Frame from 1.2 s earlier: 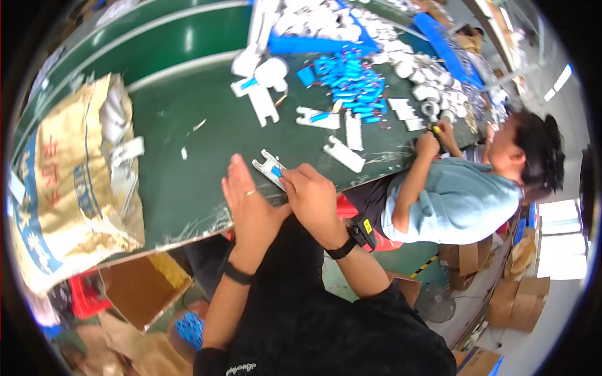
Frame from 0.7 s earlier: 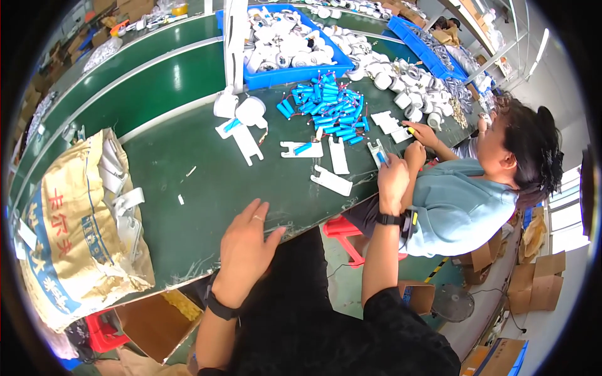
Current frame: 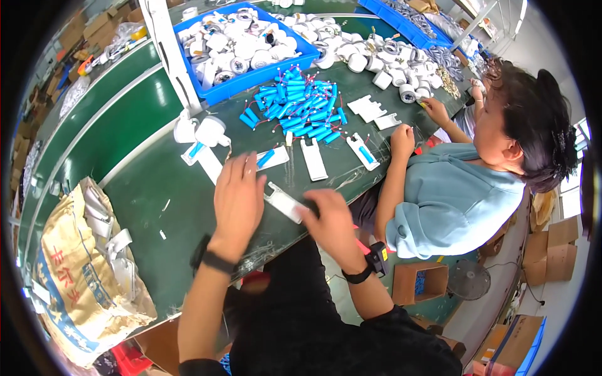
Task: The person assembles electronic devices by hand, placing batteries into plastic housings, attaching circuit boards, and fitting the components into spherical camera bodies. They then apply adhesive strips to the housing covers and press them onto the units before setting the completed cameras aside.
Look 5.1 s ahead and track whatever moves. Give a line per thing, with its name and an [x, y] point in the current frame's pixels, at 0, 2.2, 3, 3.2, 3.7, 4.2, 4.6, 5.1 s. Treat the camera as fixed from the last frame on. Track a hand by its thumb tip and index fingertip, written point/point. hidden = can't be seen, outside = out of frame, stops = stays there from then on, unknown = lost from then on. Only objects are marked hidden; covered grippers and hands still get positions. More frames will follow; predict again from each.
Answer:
white plastic housing: [285, 203] [257, 230] [347, 155] [354, 150] [363, 149] stops
white plastic housing: [313, 160] [313, 160] [313, 160] [313, 160] [313, 160] [292, 192] [240, 236] [255, 229]
blue battery with wire lead: hidden [260, 232] [348, 161] [357, 154] [366, 151] stops
blue battery with wire lead: hidden [313, 151] [313, 151] [313, 151] [315, 156] [305, 190] [255, 215] [259, 224]
left hand: [262, 180]/[252, 154] [268, 244]/[216, 217] [274, 256]/[218, 221] [275, 255]/[230, 221] [294, 233]/[272, 194] [296, 226]/[290, 159] [251, 245]/[225, 203] [273, 251]/[217, 211]
right hand: [301, 207]/[311, 194] [271, 239]/[267, 228] [351, 172]/[353, 164] [362, 159]/[366, 153] [326, 158]/[317, 147] [309, 195]/[308, 183] [259, 223]/[253, 214] [267, 231]/[265, 219]

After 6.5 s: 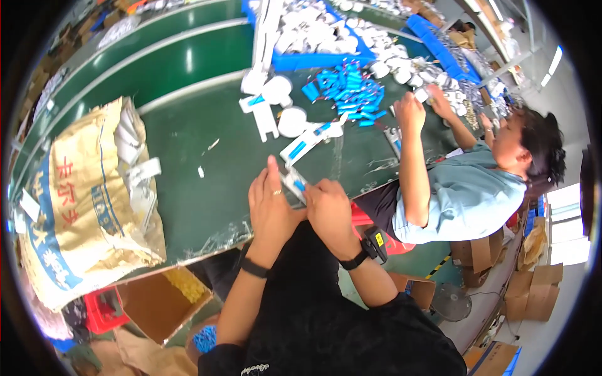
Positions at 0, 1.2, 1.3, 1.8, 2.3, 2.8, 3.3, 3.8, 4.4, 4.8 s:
white plastic housing: [296, 184] [388, 146] stops
white plastic housing: [325, 131] [325, 131] [325, 131] [304, 136] [296, 134] [303, 156] [307, 164] [308, 176] [297, 184] [286, 199]
blue battery with wire lead: [300, 186] [391, 149] stops
blue battery with wire lead: [323, 129] [323, 129] [323, 129] [308, 134] [296, 132] [302, 156] [307, 165] [311, 172] [307, 187] [320, 187]
blue battery with wire lead: hidden hidden hidden hidden [363, 125] [355, 142] stops
white round camera body with wired housing: [293, 122] [293, 122] [293, 122] [249, 123] [204, 116] [197, 115] stops
left hand: [306, 202]/[269, 159] [301, 190]/[277, 181] [293, 162]/[286, 137] [245, 134]/[255, 109] [214, 128]/[219, 102] [297, 171]/[290, 153] [311, 188]/[302, 158] [316, 176]/[310, 156] [314, 202]/[311, 170] [287, 194]/[290, 184]
right hand: [310, 197]/[309, 190] [347, 162]/[346, 153] [341, 151]/[342, 135] [312, 145]/[318, 118] [367, 132]/[366, 121] [361, 161]/[362, 153] [320, 176]/[325, 163] [319, 177]/[320, 166] [314, 190]/[314, 174] [326, 183]/[324, 171]

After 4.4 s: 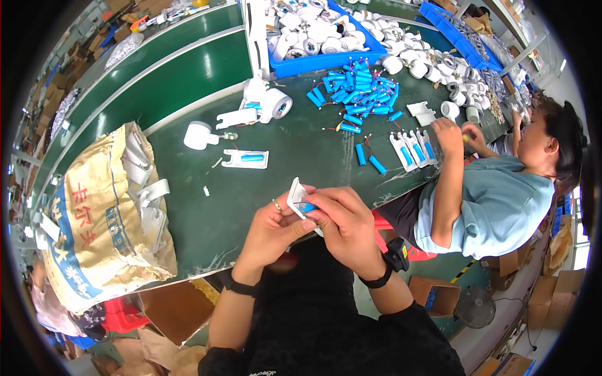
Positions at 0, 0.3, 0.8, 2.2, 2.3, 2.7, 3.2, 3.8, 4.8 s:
white plastic housing: [301, 202] [290, 217] [288, 211] [277, 214] [277, 214] [284, 212] [384, 151] hidden [397, 151]
blue battery with wire lead: [309, 207] [323, 205] [302, 203] [280, 217] [280, 217] [286, 214] [389, 156] hidden [400, 154]
blue battery with wire lead: [360, 154] [360, 154] [360, 154] [360, 154] [360, 154] [360, 154] [360, 154] [335, 162] [314, 175]
left hand: [314, 223]/[312, 188] [286, 215]/[290, 204] [279, 213]/[280, 192] [261, 222]/[271, 191] [260, 222]/[271, 191] [274, 219]/[277, 192] [310, 211]/[303, 192] [339, 197]/[346, 176] [291, 140]/[286, 116]
right hand: [312, 212]/[310, 196] [325, 205]/[324, 191] [304, 212]/[298, 197] [286, 227]/[284, 212] [286, 227]/[284, 213] [289, 222]/[289, 212] [394, 162]/[398, 157] [399, 158]/[410, 152] [368, 176]/[369, 165]

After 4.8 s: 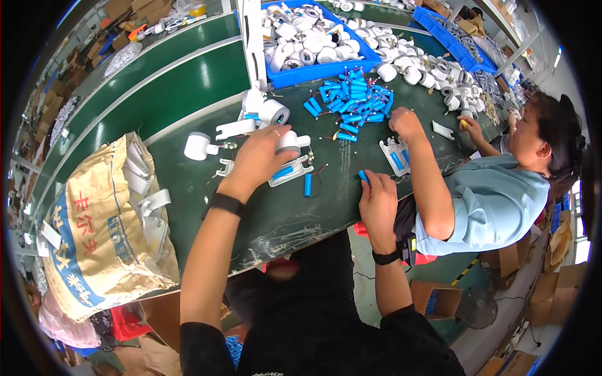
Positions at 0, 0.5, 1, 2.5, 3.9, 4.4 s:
white round camera body with wired housing: [288, 144] [275, 139] [271, 142] [209, 208] [208, 192] [206, 207]
left hand: [290, 151]/[285, 127] [270, 147]/[262, 132] [272, 154]/[277, 131] [210, 207]/[206, 191] [217, 157]/[222, 149] [199, 184]/[208, 169]
right hand: [366, 184]/[367, 173] [305, 189]/[323, 175] [314, 184]/[325, 169] [243, 193]/[246, 181] [244, 201]/[246, 198] [248, 214]/[247, 208]

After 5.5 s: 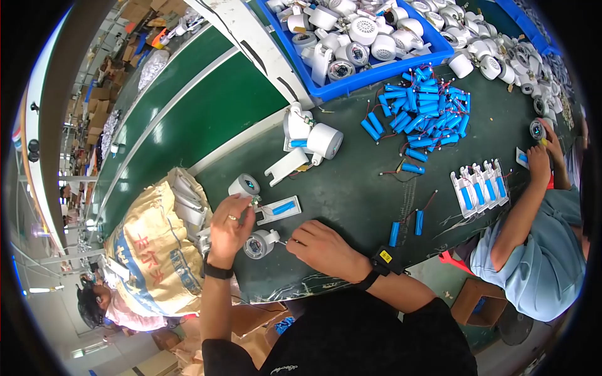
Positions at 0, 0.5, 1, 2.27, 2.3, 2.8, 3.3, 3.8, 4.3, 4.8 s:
white round camera body with wired housing: [245, 188] [245, 188] [245, 188] [245, 188] [245, 188] [245, 188] [245, 188] [245, 188] [249, 177] [210, 94]
white round camera body with wired housing: [257, 245] [257, 245] [257, 244] [259, 240] [260, 242] [157, 214] [183, 97] [165, 144] stops
left hand: [250, 208]/[249, 200] [250, 208]/[248, 203] [249, 207]/[248, 204] [267, 242]/[242, 211] [272, 245]/[248, 215] [170, 221]/[145, 193] [189, 107]/[176, 105] [222, 116]/[209, 116] [250, 161]/[250, 169] [195, 87]/[212, 96]
right hand: [301, 252]/[297, 249] [300, 251]/[297, 248] [299, 251]/[298, 249] [289, 184]/[279, 175] [293, 196]/[282, 185] [299, 270]/[296, 244] [335, 152]/[312, 142] [317, 216]/[306, 204] [301, 263]/[299, 242] [306, 220]/[308, 208]

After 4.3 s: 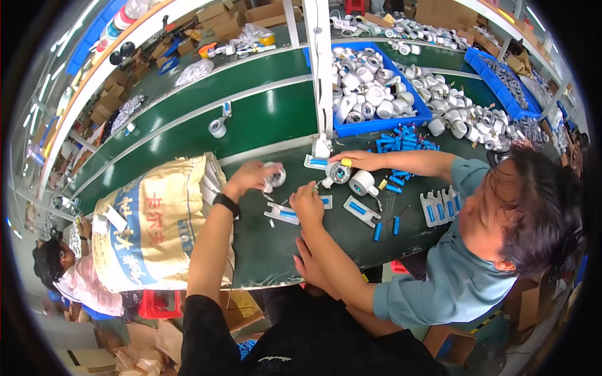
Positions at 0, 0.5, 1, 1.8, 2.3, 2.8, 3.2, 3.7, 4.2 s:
white round camera body with wired housing: [273, 176] [242, 112] [221, 115] stops
white round camera body with wired housing: [322, 147] [322, 147] [322, 147] [322, 147] [319, 144] [262, 168] [258, 218] [272, 210] [260, 203]
left hand: [277, 164]/[270, 174] [236, 101]/[245, 114] [228, 104]/[223, 117] [298, 164]/[292, 145] [319, 156]/[315, 136] [272, 177]/[255, 151] [270, 232]/[251, 186] [279, 217]/[274, 199] [265, 206]/[264, 193]
right hand: [295, 259]/[298, 238] [305, 225]/[307, 216] [294, 244]/[293, 227] [299, 258]/[300, 240] [301, 258]/[299, 243] [302, 255]/[302, 240] [296, 237]/[299, 208] [292, 233]/[295, 213] [288, 227]/[293, 217]

